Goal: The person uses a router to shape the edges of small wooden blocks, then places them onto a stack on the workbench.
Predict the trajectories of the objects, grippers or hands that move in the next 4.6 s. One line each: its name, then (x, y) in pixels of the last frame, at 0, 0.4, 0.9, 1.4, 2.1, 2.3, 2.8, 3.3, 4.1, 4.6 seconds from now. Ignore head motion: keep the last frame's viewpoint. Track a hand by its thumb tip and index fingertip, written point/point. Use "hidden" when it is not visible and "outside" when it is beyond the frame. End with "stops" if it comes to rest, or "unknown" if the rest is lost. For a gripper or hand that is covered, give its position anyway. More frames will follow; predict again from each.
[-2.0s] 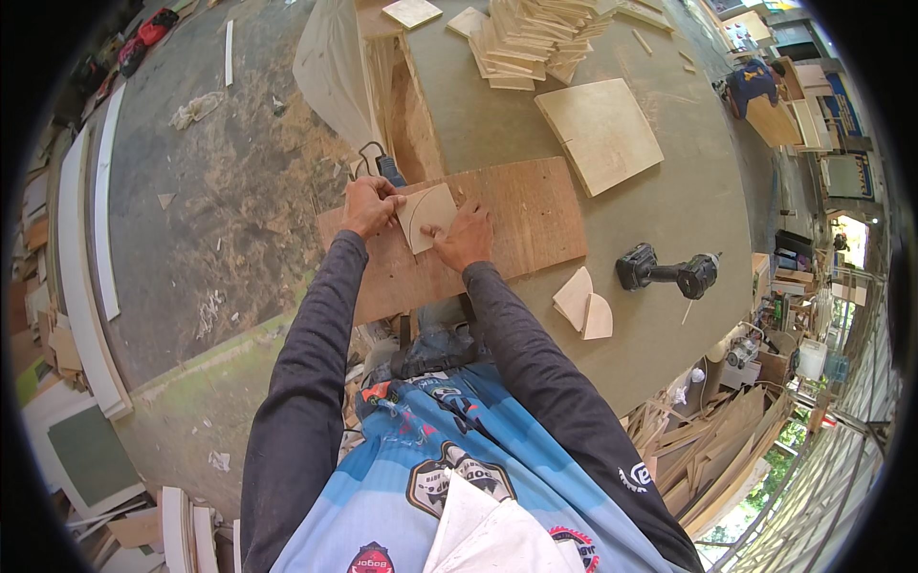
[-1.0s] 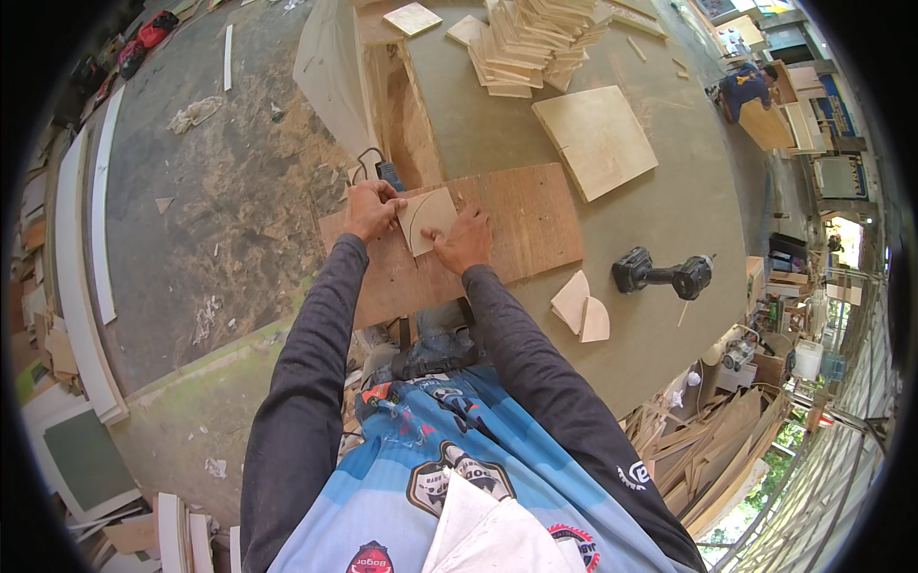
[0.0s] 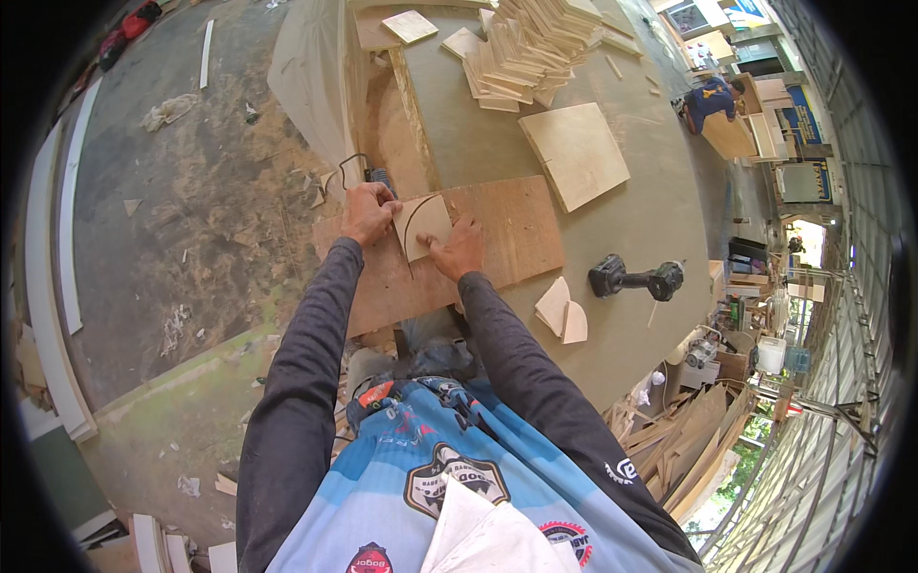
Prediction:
quarter-round plywood piece: (429, 228) (430, 222) (432, 202) (424, 187) (534, 257) (543, 292) (559, 314) (564, 315) (571, 316) (571, 316)
square plywood block: hidden hidden hidden outside outside outside outside outside (580, 101) (470, 290)
curved plywood offcut: (400, 215) (398, 213) (395, 206) (379, 186) hidden hidden hidden hidden hidden hidden
left hand: (397, 203)/(393, 206) (374, 194)/(370, 197) (266, 236)/(264, 240) (254, 405)/(258, 409) (234, 339)/(233, 342) (241, 283)/(239, 285) (257, 258)/(257, 264) (235, 350)/(239, 357) (172, 290)/(176, 291) (438, 328)/(426, 303)
right hand: (421, 237)/(461, 221) (425, 230)/(462, 218) (423, 203)/(466, 182) (431, 170)/(457, 172) (557, 270)/(550, 271) (563, 306)/(555, 307) (567, 289)/(577, 286) (563, 28)/(603, 32) (549, 134)/(608, 119) (458, 339)/(510, 288)

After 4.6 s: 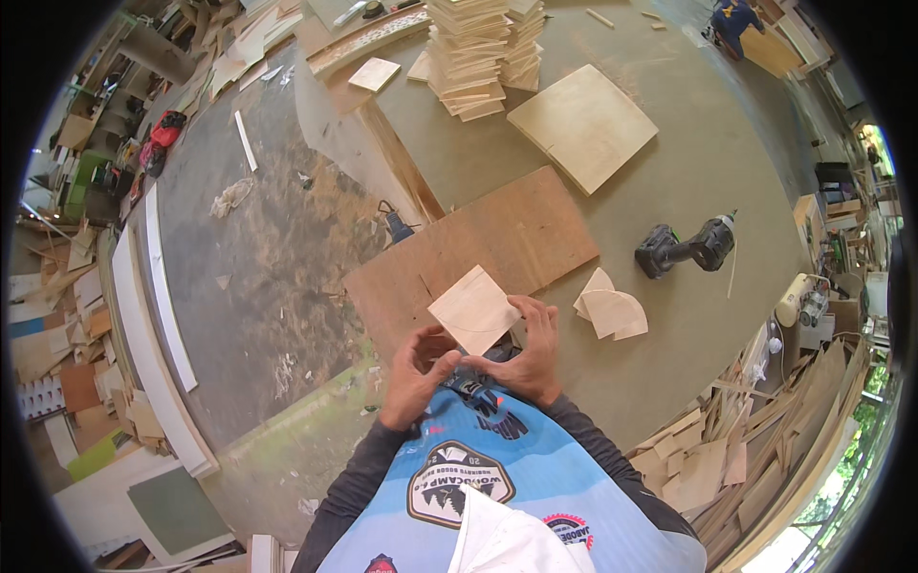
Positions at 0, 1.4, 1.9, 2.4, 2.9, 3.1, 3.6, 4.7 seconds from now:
left hand: (449, 351)/(441, 329) (463, 346)/(453, 326) (464, 337)/(455, 322) stops
right hand: (468, 359)/(513, 300) (496, 324)/(473, 292) stops

